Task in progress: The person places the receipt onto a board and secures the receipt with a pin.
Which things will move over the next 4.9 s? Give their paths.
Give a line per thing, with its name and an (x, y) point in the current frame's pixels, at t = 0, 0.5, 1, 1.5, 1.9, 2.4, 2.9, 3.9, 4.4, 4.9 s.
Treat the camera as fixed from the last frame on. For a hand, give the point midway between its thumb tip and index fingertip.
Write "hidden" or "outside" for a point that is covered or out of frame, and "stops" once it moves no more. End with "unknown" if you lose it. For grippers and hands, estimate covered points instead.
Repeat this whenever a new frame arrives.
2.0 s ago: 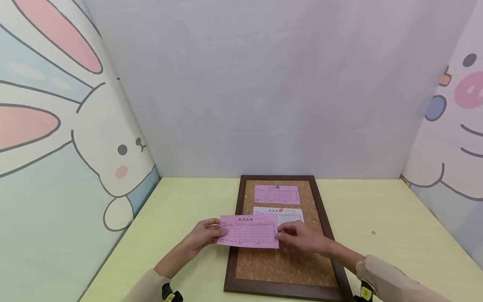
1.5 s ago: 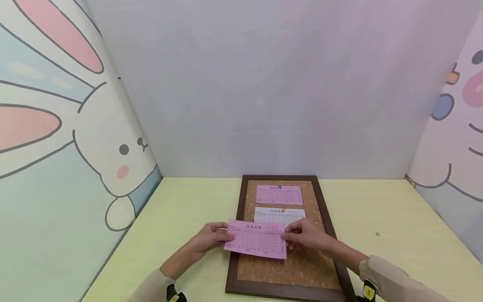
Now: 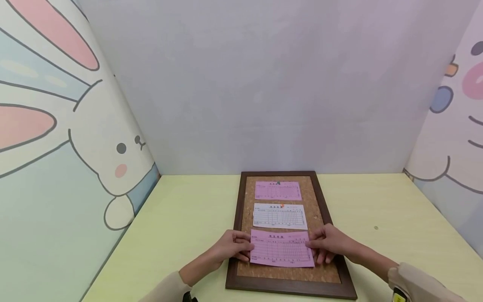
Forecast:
right hand: (309, 252) (310, 251) (311, 251) (316, 248) (334, 229) (371, 217) (382, 221) (379, 230) (382, 231) (384, 231)

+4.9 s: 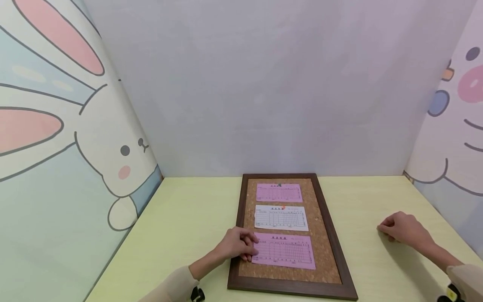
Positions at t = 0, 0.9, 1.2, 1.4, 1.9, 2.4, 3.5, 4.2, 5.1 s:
small clear push pin: (378, 227) (335, 230) (318, 235) (311, 242) (302, 256) (299, 256) (297, 251) (282, 235) (282, 236)
right hand: (384, 233) (339, 236) (320, 244) (313, 248) (304, 263) (301, 262) (298, 256) (283, 239) (283, 240)

